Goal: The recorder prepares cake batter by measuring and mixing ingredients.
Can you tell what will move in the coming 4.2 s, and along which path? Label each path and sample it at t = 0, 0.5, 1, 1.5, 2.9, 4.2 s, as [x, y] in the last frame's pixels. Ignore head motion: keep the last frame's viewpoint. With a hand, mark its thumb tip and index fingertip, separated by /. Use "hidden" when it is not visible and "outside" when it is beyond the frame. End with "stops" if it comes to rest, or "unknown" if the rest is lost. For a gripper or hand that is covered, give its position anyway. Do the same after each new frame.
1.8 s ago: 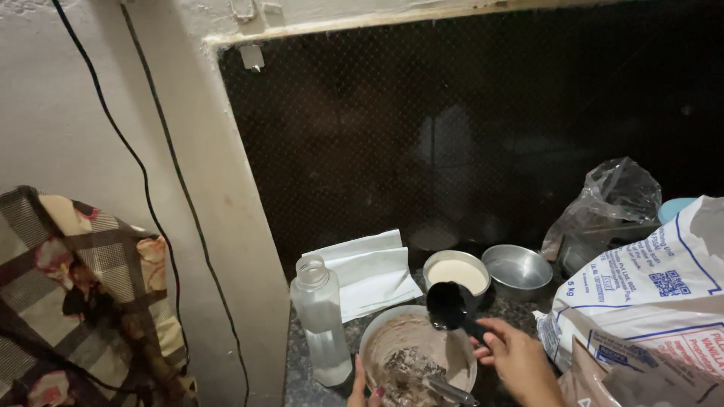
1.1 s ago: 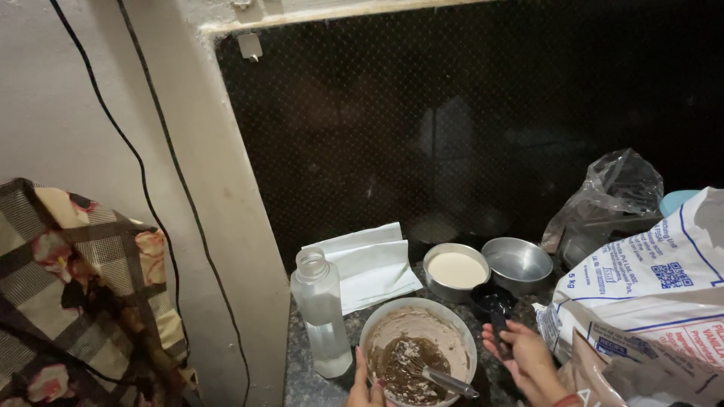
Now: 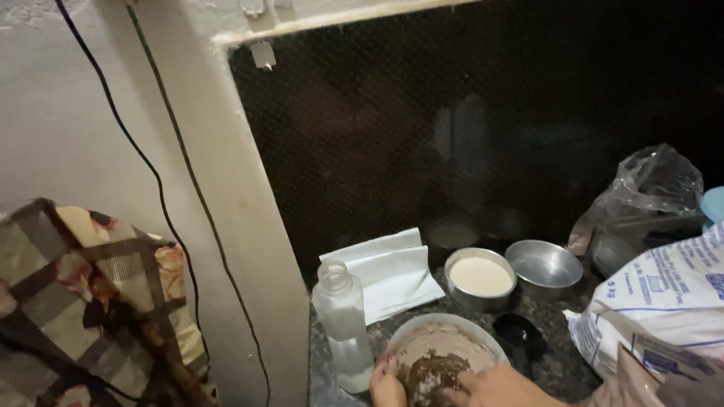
metal whisk: [449, 384] [475, 397] [485, 384] [470, 349] [455, 403] [427, 362]
white mixing bowl of chocolate batter: [446, 369] [432, 359] [437, 361] [443, 368] [435, 369] [430, 364]
left hand: [390, 352]/[387, 340] [375, 352]/[373, 339] [381, 348]/[380, 337] [388, 355]/[385, 341] [379, 356]/[374, 343] [378, 352]/[372, 337]
right hand: [459, 404]/[455, 389] [501, 385]/[500, 376] [476, 390]/[484, 383] [487, 371]/[496, 362] outside/[490, 404] [445, 371]/[440, 359]

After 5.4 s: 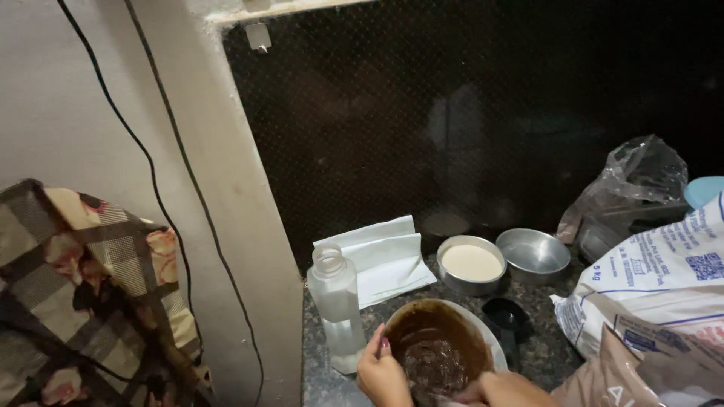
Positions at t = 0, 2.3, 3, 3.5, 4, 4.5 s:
metal whisk: [447, 399] hidden hidden [441, 389] [448, 364] [449, 351]
white mixing bowl of chocolate batter: [442, 358] [458, 366] stops
left hand: [384, 338]/[378, 326] [402, 338]/[398, 322] [396, 342]/[390, 327] [398, 343]/[394, 326] [412, 343]/[416, 318] [403, 343]/[407, 317]

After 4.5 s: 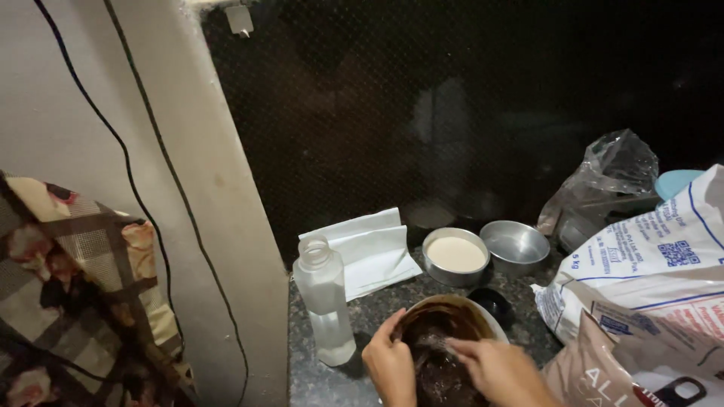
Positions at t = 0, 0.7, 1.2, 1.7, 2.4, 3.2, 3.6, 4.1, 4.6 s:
metal whisk: [438, 343] hidden hidden hidden [448, 341] [456, 358] [454, 356] [458, 356] [456, 372]
white mixing bowl of chocolate batter: [449, 354] [447, 354] [442, 354] [445, 356] [434, 352] [426, 354] stops
left hand: [393, 336]/[397, 310] [388, 343]/[388, 311] [385, 342]/[386, 311] [383, 350]/[385, 317] [378, 339]/[373, 327] [363, 342]/[365, 338] [361, 341]/[365, 338] [371, 348]/[366, 334] [378, 367]/[362, 341]

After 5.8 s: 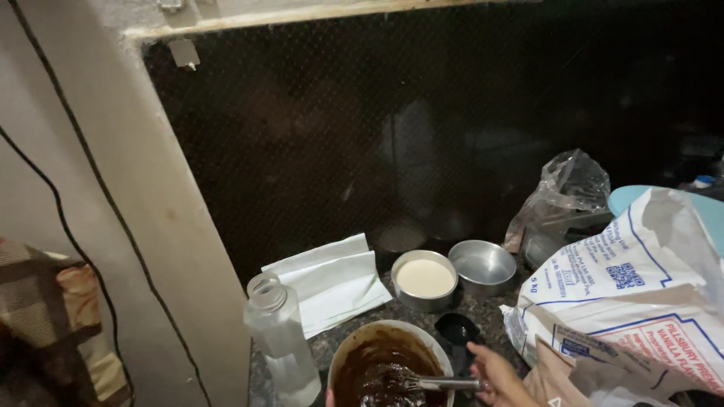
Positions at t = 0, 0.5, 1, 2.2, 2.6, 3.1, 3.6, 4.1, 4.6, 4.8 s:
black measuring cup: [456, 332] [453, 328] [433, 308] [429, 310] [471, 341] stops
metal whisk: [432, 383] [432, 383] [432, 383] [432, 383] [432, 383] [428, 381] [373, 390] [394, 350] [411, 355] [369, 361]
right hand: [471, 344]/[477, 360] [462, 343]/[463, 345] [464, 334]/[461, 329] [457, 340]/[455, 331] [471, 350]/[475, 350] [480, 386]/[482, 363] [375, 374]/[382, 383] [397, 337]/[396, 338] [416, 344]/[421, 346] [378, 345]/[375, 349]

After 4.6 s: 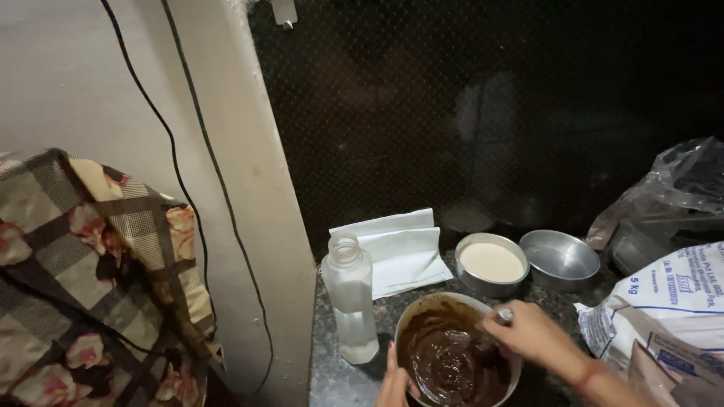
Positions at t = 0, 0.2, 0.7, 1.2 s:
metal whisk: [492, 329] [447, 327] [451, 324] [476, 323]
left hand: [409, 378]/[406, 385] [416, 375]/[407, 389] [454, 401]/[414, 389] [412, 376]/[410, 388]
right hand: [481, 325]/[485, 328] [443, 319]/[438, 322] [449, 319]/[446, 323] [466, 321]/[462, 325]

